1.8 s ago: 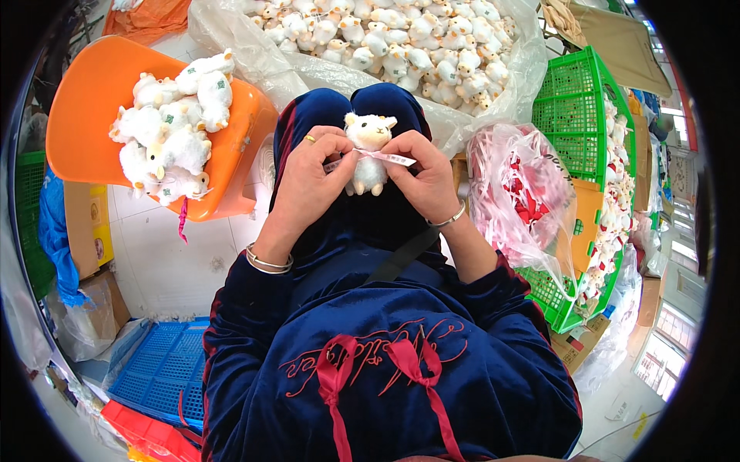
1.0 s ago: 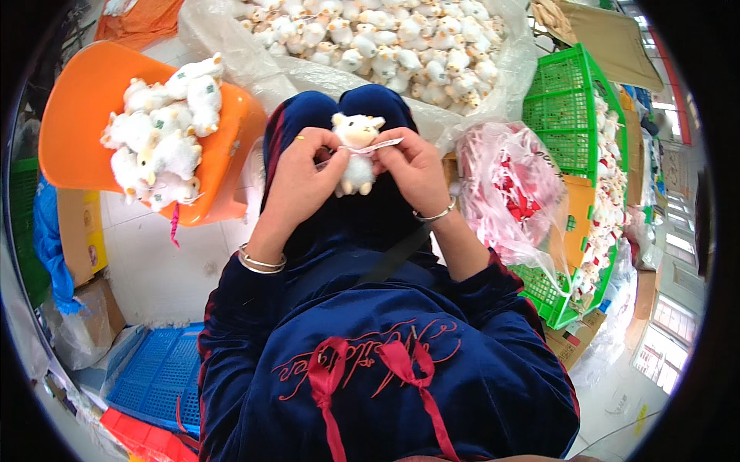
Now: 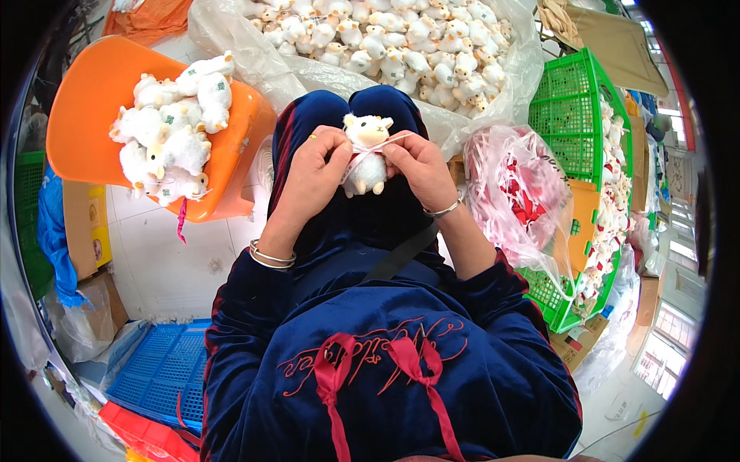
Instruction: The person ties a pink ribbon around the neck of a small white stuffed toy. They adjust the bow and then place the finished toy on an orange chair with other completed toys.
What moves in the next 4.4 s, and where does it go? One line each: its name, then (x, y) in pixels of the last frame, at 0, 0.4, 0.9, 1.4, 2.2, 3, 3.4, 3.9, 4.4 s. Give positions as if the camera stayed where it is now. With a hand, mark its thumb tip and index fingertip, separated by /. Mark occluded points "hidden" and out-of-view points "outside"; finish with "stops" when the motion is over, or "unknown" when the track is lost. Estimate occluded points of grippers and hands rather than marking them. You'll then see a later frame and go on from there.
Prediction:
left hand: (347, 146)/(348, 151) (353, 156)/(346, 160) (329, 152)/(328, 156) (337, 162)/(336, 153) (370, 160)/(370, 146) (361, 146)/(355, 142) (359, 146)/(355, 141) (353, 146)/(349, 142) (351, 147)/(352, 145)
right hand: (389, 143)/(380, 150) (397, 139)/(386, 151) (436, 118)/(424, 135) (411, 127)/(395, 134) (384, 156)/(383, 166) (372, 147)/(362, 142) (368, 149)/(353, 141) (359, 152)/(352, 144) (356, 150)/(350, 146)

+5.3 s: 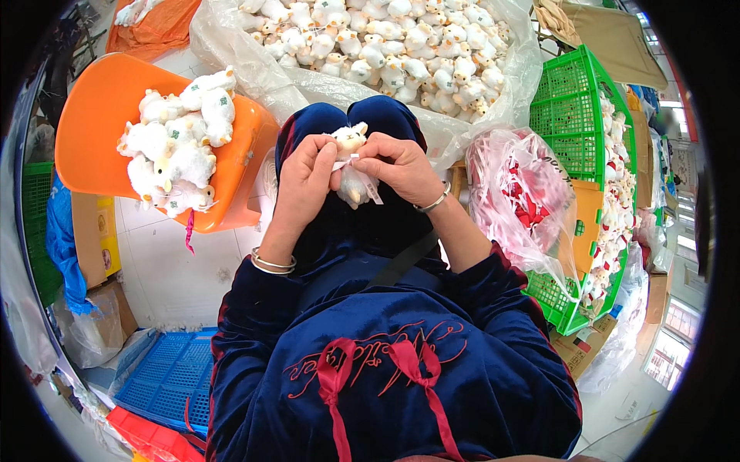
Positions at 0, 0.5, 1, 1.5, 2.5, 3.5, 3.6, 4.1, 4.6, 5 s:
pink ribbon: (351, 161) (344, 170) (335, 178) (341, 174) (345, 176) stops
left hand: (333, 144)/(342, 152) (329, 172)/(323, 176) (316, 165)/(328, 182) (333, 177)/(330, 175) (333, 174)/(336, 183) (344, 194)/(342, 190) (347, 192)/(343, 189) (341, 176)/(341, 177) stops
right hand: (356, 164)/(354, 164) (361, 179)/(359, 175) (360, 188)/(357, 183) stops

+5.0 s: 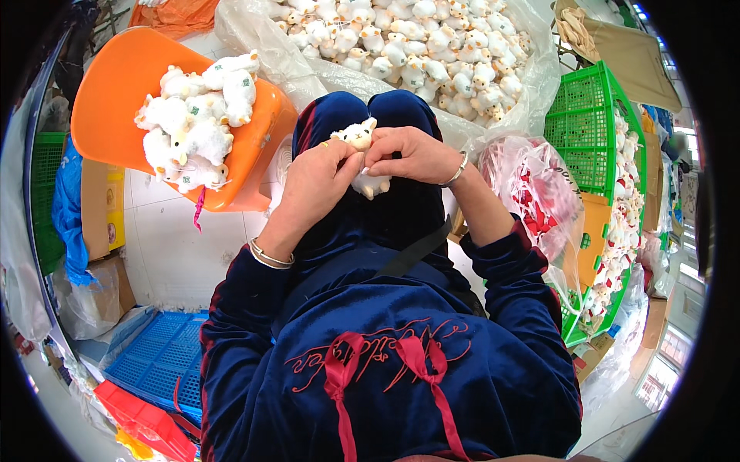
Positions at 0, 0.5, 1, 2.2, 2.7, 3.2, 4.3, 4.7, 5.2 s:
left hand: (358, 161)/(352, 161) (357, 172)/(351, 170) (357, 154)/(350, 156) (362, 171)/(363, 160) (363, 171)/(369, 164) (361, 171)/(361, 163) stops
right hand: (370, 175)/(368, 170) (370, 169)/(366, 166) (369, 175)/(369, 172) (368, 169)/(376, 173) (372, 166)/(376, 170) (368, 169)/(375, 170) (371, 159)/(370, 163) (375, 169)/(374, 163) (378, 157)/(376, 155)

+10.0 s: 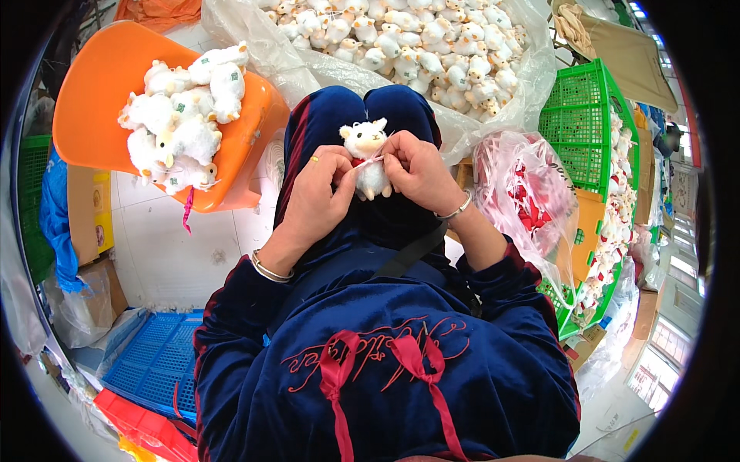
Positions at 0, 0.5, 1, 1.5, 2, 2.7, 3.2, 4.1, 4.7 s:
left hand: (355, 173)/(350, 170) (356, 165)/(353, 166) (359, 166)/(356, 163) (367, 172)/(361, 160) (359, 171)/(359, 154) (360, 178)/(358, 170) (360, 190)/(356, 184) (370, 172)/(364, 175) (371, 170)/(362, 174)
right hand: (385, 159)/(384, 158) (381, 157)/(382, 157) (385, 156)/(383, 164) (391, 147)/(395, 156) (393, 169)/(394, 174) (389, 166)/(396, 172) (382, 171)/(389, 167) stops

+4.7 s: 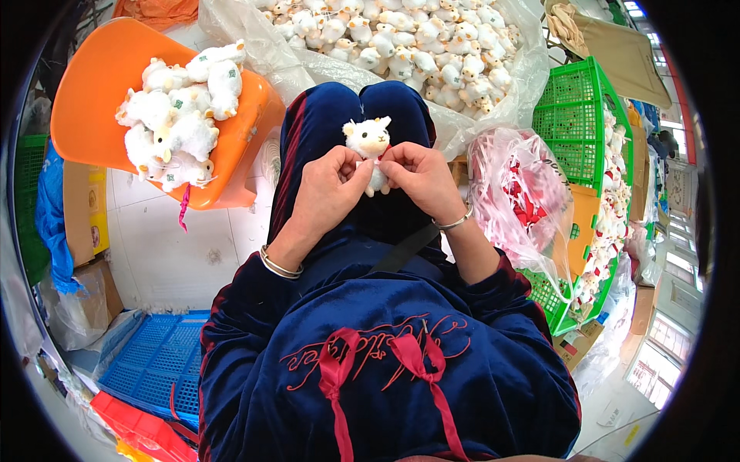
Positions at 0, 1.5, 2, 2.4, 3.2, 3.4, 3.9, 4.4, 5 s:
left hand: (367, 164)/(358, 169) (373, 162)/(356, 164) (380, 160)/(358, 162) (381, 165)/(364, 164) (357, 152)/(357, 164) (354, 151)/(356, 167) (362, 174)/(355, 175) (356, 168)/(353, 173) (370, 158)/(357, 161)
right hand: (383, 162)/(382, 166) (381, 156)/(383, 161) (390, 151)/(393, 148) (389, 146)/(392, 150) (391, 147)/(388, 155) (389, 146)/(385, 154) (387, 145)/(385, 155) (386, 148)/(380, 155) (384, 152)/(381, 154)

